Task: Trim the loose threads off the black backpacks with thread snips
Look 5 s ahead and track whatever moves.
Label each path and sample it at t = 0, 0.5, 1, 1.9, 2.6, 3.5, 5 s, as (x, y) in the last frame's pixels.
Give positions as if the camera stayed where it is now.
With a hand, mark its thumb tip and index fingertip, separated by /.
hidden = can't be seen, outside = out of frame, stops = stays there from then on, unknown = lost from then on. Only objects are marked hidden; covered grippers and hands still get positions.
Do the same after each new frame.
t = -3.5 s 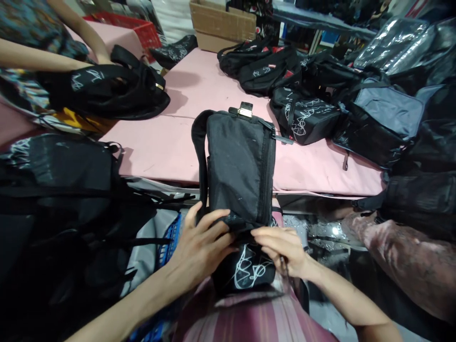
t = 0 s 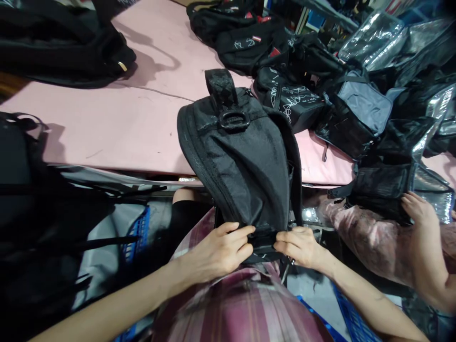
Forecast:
black backpack with white scribble print: (246, 176) (251, 195) (264, 162) (166, 61) (253, 159) (225, 181) (240, 129)
small metal thread snips: (280, 228) (277, 222) (327, 237) (332, 94) (278, 150) (273, 59) (321, 93)
left hand: (248, 249)/(244, 254) (218, 121)/(197, 120) unknown
right hand: (280, 249)/(276, 248) (279, 212)/(273, 217) (306, 220)/(302, 225) (326, 82)/(349, 24) (290, 132)/(259, 94) unknown

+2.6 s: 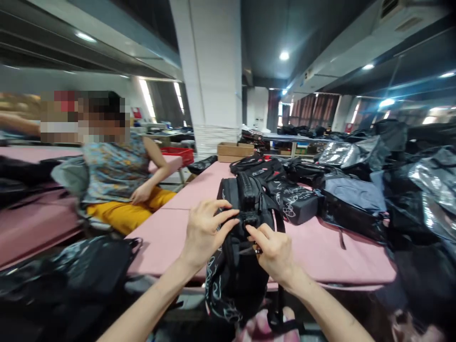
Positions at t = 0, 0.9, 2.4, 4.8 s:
black backpack with white scribble print: (244, 252) (233, 261) (239, 241) (223, 243)
small metal thread snips: (255, 246) (245, 223) (275, 215) (224, 206)
left hand: (236, 217)/(238, 211) (228, 217)/(227, 225) (247, 187)/(249, 183) unknown
right hand: (260, 237)/(246, 227) (249, 222)/(246, 220) (272, 217)/(273, 211) (225, 204)/(223, 196)

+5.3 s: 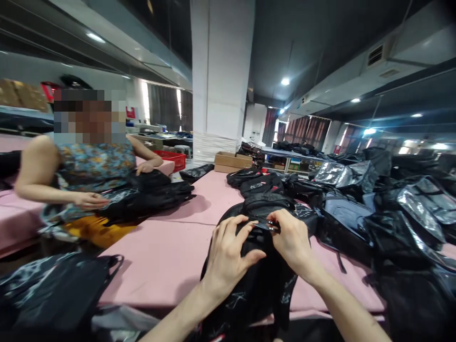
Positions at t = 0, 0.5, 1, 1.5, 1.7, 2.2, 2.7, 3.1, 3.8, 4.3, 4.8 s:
black backpack with white scribble print: (255, 271) (261, 261) (263, 254) (259, 250) (257, 259) (256, 265) (254, 270) (253, 263) (253, 264) (260, 266) (259, 267)
small metal thread snips: (269, 226) (304, 222) (296, 206) (290, 208) (270, 199) (259, 194) (259, 194) (264, 193) (288, 220) stops
left hand: (257, 242)/(255, 222) (276, 240)/(275, 223) (274, 248)/(271, 229) (266, 239)/(260, 217) (268, 243)/(260, 220) (269, 261)/(268, 247) (259, 271)/(261, 245) (250, 210)/(243, 216) (249, 195)/(245, 198) (254, 236)/(255, 241) (258, 239)/(252, 234)
right hand: (280, 227)/(269, 221) (303, 223)/(300, 224) (284, 206)/(282, 203) (278, 209)/(277, 213) (265, 209)/(259, 203) (253, 201)/(256, 205) (255, 203)/(257, 208) (258, 201)/(261, 205) (280, 222)/(278, 224) (278, 222)/(276, 222) (286, 225)/(285, 220)

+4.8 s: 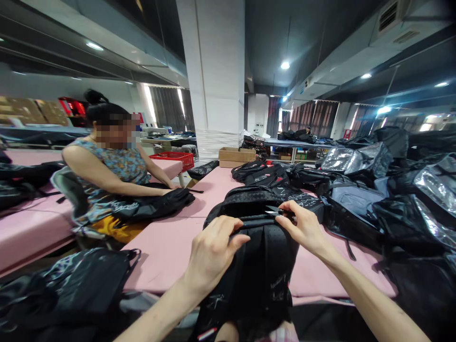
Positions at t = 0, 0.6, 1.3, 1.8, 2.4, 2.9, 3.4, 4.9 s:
black backpack with white scribble print: (249, 261) (248, 265) (244, 266) (249, 261) (261, 309) (256, 301) (253, 299) (249, 301)
small metal thread snips: (278, 212) (262, 225) (268, 224) (327, 249) (294, 215) (277, 258) (274, 265) (255, 274)
left hand: (245, 233)/(241, 228) (242, 227)/(241, 236) (205, 218)/(213, 251) (227, 256)/(219, 276) (243, 206)/(257, 211) (238, 277)/(248, 292) (238, 310)/(239, 307) (230, 304)/(232, 298)
right hand: (279, 216)/(279, 212) (266, 228)/(264, 224) (270, 226)/(268, 221) (303, 242)/(304, 235) (280, 212)/(282, 218) (269, 259)/(272, 262) (269, 268)/(275, 258) (254, 275)/(253, 275)

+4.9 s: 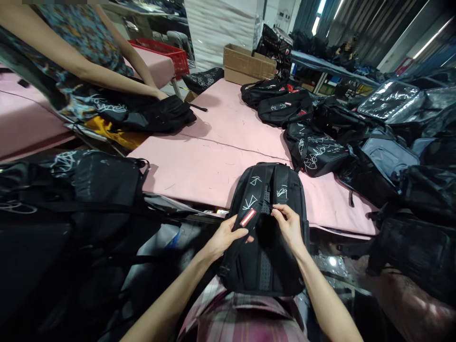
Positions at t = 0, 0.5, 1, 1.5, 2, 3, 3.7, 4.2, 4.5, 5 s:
black backpack with white scribble print: (267, 230) (262, 230) (258, 231) (258, 231) (256, 233) (255, 236) (257, 233) (255, 235) stops
small metal thread snips: (274, 210) (251, 201) (247, 200) (247, 199) (246, 200) (236, 210) (249, 200) (243, 209) (248, 212) (246, 218)
left hand: (249, 230)/(250, 223) (227, 222)/(232, 217) (226, 222)/(234, 216) (226, 222)/(234, 215) (229, 223)/(230, 219) (235, 225)/(238, 219) (229, 203)/(235, 214) (233, 206)/(234, 218) (236, 207)/(240, 219) (240, 209)/(245, 218)
right hand: (273, 211)/(270, 209) (253, 202)/(249, 199) (249, 200)/(246, 199) (250, 199)/(246, 197) (248, 201)/(244, 200) (241, 208)/(236, 206) (252, 203)/(249, 199) (245, 212)/(242, 208) (251, 214)/(247, 210) (252, 218)/(248, 215)

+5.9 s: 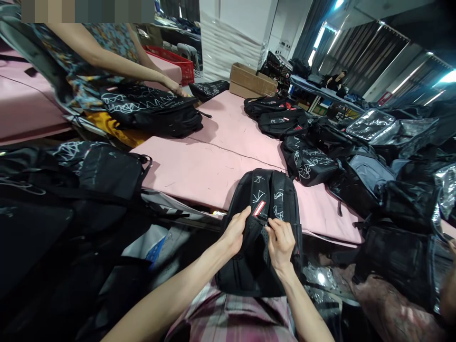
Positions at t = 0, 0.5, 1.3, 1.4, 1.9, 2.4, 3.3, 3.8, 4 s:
small metal thread snips: (266, 222) (266, 225) (261, 260) (267, 252) (247, 266) (239, 265) (239, 266) (237, 260) (236, 259)
left hand: (253, 206)/(255, 213) (253, 207)/(254, 214) (249, 209)/(252, 217) (246, 209)/(251, 217) (240, 242)/(229, 255) (240, 240)/(229, 253) stops
right hand: (270, 228)/(267, 221) (269, 227)/(267, 222) (248, 259)/(249, 268) (254, 256)/(250, 261) (251, 269)/(252, 266) (244, 267)/(246, 266) (246, 267)/(247, 269) (242, 263)/(242, 263) (241, 262)/(241, 261)

